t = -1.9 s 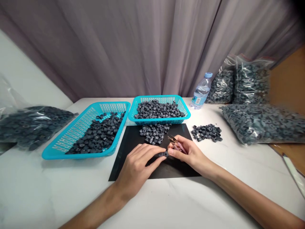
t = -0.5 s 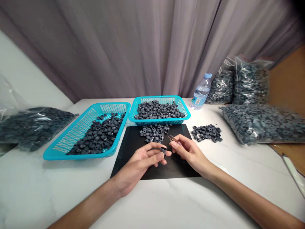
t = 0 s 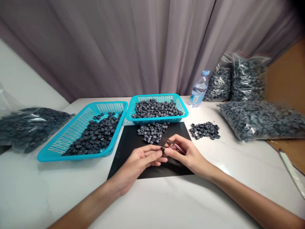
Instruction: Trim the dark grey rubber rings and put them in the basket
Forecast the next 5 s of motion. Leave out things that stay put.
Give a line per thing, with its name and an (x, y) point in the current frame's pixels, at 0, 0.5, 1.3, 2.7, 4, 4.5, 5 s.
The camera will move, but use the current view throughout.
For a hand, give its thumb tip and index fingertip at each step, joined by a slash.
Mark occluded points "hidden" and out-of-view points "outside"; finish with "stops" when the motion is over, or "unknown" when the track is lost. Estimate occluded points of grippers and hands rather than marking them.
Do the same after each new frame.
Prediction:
pink thread snips: (174, 146) (174, 146) (173, 137) (167, 152) (177, 144) (175, 145) (174, 146)
dark grey rubber ring piece: hidden hidden hidden (156, 146) (162, 149) (161, 151) (161, 151)
left hand: (164, 151)/(167, 150) (157, 144)/(164, 150) (152, 140)/(160, 148) (153, 150)/(157, 144) (163, 154)/(162, 145) stops
right hand: (165, 152)/(168, 149) (166, 149)/(167, 150) (172, 138)/(173, 143) (165, 155)/(157, 152) (167, 147)/(165, 148) (166, 150)/(167, 149) (166, 151)/(167, 149)

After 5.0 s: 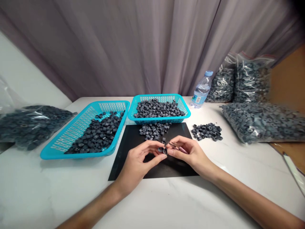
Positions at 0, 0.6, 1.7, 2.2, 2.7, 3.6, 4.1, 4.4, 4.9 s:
pink thread snips: (176, 146) (176, 148) (176, 142) (167, 152) (168, 149) (171, 149) (171, 148) (175, 147) (173, 148)
dark grey rubber ring piece: (163, 151) (165, 151) (161, 149) (113, 117) (149, 142) (150, 145) (128, 126) hidden hidden
dark grey rubber ring piece: (164, 140) (164, 140) (164, 140) hidden hidden hidden hidden hidden (165, 150)
left hand: (165, 156)/(164, 147) (165, 150)/(167, 150) (159, 143)/(166, 146) (113, 115)/(115, 116) (146, 138)/(153, 141) (147, 140)/(154, 145) (127, 124)/(129, 127) (118, 121)/(117, 113) (165, 156)/(166, 152)
right hand: (168, 151)/(170, 149) (167, 153)/(168, 151) (173, 143)/(170, 145) (171, 152)/(161, 149) (171, 150)/(164, 149) (175, 149)/(171, 150) (174, 149)/(171, 150) (170, 147)/(170, 149) (167, 149)/(168, 153)

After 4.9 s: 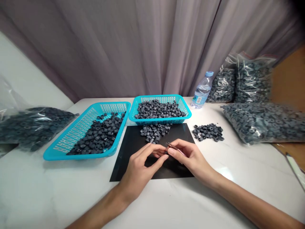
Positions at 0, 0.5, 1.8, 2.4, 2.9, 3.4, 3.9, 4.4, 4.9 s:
pink thread snips: (175, 148) (177, 148) (175, 144) (176, 144) (175, 144) (176, 140) (176, 141) stops
dark grey rubber ring piece: (166, 151) (165, 153) (165, 153) (164, 153) (166, 152) (161, 151) (163, 155) (164, 157) (166, 161)
left hand: (166, 157)/(167, 153) (166, 160)/(170, 151) (164, 157)/(167, 153) (163, 157)/(168, 152) (165, 153)/(168, 151) (161, 147)/(168, 150) (159, 146)/(168, 150) (159, 148)/(169, 155) (164, 152)/(172, 159)
right hand: (169, 150)/(169, 153) (168, 153)/(170, 154) (171, 152)/(167, 149) (169, 151)/(167, 148) (169, 148)/(168, 148) (172, 142)/(172, 147) (172, 143)/(173, 147) (172, 145)/(173, 147) (172, 145)/(172, 148)

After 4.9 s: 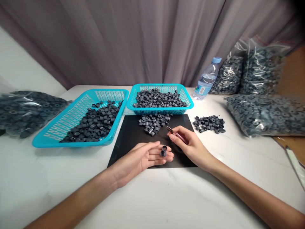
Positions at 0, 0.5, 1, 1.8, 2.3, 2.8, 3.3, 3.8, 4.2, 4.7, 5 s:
pink thread snips: (175, 134) (174, 137) (174, 134) (171, 135) (172, 135) (176, 137) (176, 136) (176, 138) (176, 139) (177, 133) (179, 125)
dark grey rubber ring piece: (163, 151) (162, 152) (136, 122) hidden hidden hidden hidden hidden hidden hidden hidden
dark grey rubber ring piece: hidden hidden hidden hidden (157, 127) (163, 140) (163, 136) (162, 138) (162, 139) (164, 139) (160, 137)
left hand: (162, 142)/(170, 150) (162, 143)/(170, 152) (132, 119)/(139, 119) (155, 134)/(158, 127) (153, 131)/(157, 128) (167, 143)/(166, 140) (161, 141)/(158, 133) (162, 142)/(160, 135) (163, 145)/(162, 138) (165, 142)/(159, 137) (159, 135)/(160, 136)
right hand: (171, 136)/(171, 138) (169, 138)/(166, 139) (170, 136)/(167, 136) (168, 137)/(165, 137) (168, 137)/(166, 135) (168, 138)/(168, 139) (170, 137)/(168, 137) (168, 140)/(167, 138) (168, 142)/(166, 136) (171, 134)/(169, 132) (178, 126)/(174, 128)

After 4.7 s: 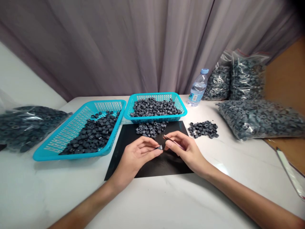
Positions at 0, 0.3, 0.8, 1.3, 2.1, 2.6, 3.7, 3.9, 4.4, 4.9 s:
pink thread snips: (173, 141) (174, 133) (172, 133) (176, 135) (162, 138) (170, 131) (178, 140) stops
left hand: (161, 151)/(156, 145) (155, 144)/(156, 145) (153, 142)/(157, 141) (155, 143)/(157, 143) (146, 132)/(149, 131) (156, 130)/(157, 131) (164, 147)/(161, 143) (164, 148)/(161, 143) (165, 151)/(164, 145) (164, 151)/(165, 141)
right hand: (167, 142)/(165, 141) (173, 134)/(170, 136) (171, 135)/(171, 138) (170, 135)/(172, 142) (163, 142)/(155, 138) (169, 133)/(163, 137) (168, 139)/(167, 141) (168, 138)/(166, 141) (167, 141)/(167, 142) (166, 142)/(166, 143)

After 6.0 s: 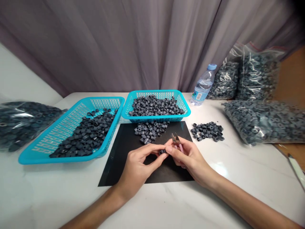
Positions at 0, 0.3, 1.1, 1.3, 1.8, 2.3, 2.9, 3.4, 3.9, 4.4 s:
pink thread snips: (178, 143) (178, 143) (176, 144) (176, 144) (176, 143) (177, 144) (176, 141) (179, 135) (165, 133) (165, 129)
dark grey rubber ring piece: (163, 151) (165, 151) (163, 152) (163, 152) (165, 153) (166, 153) (164, 152) (162, 152) (87, 110) hidden
left hand: (166, 156)/(168, 150) (166, 157)/(168, 149) (164, 158)/(168, 146) (164, 158)/(168, 148) (166, 161)/(169, 149) (168, 154)/(174, 156) (162, 147)/(172, 152) (154, 140)/(170, 151) (85, 101)/(97, 105) (106, 110)/(114, 112)
right hand: (168, 147)/(168, 151) (171, 144)/(167, 150) (167, 148)/(166, 150) (167, 149)/(166, 150) (167, 148)/(166, 150) (167, 148)/(167, 150) (168, 146)/(170, 151) (174, 137)/(169, 142) (167, 140)/(158, 136) (166, 134)/(157, 131)

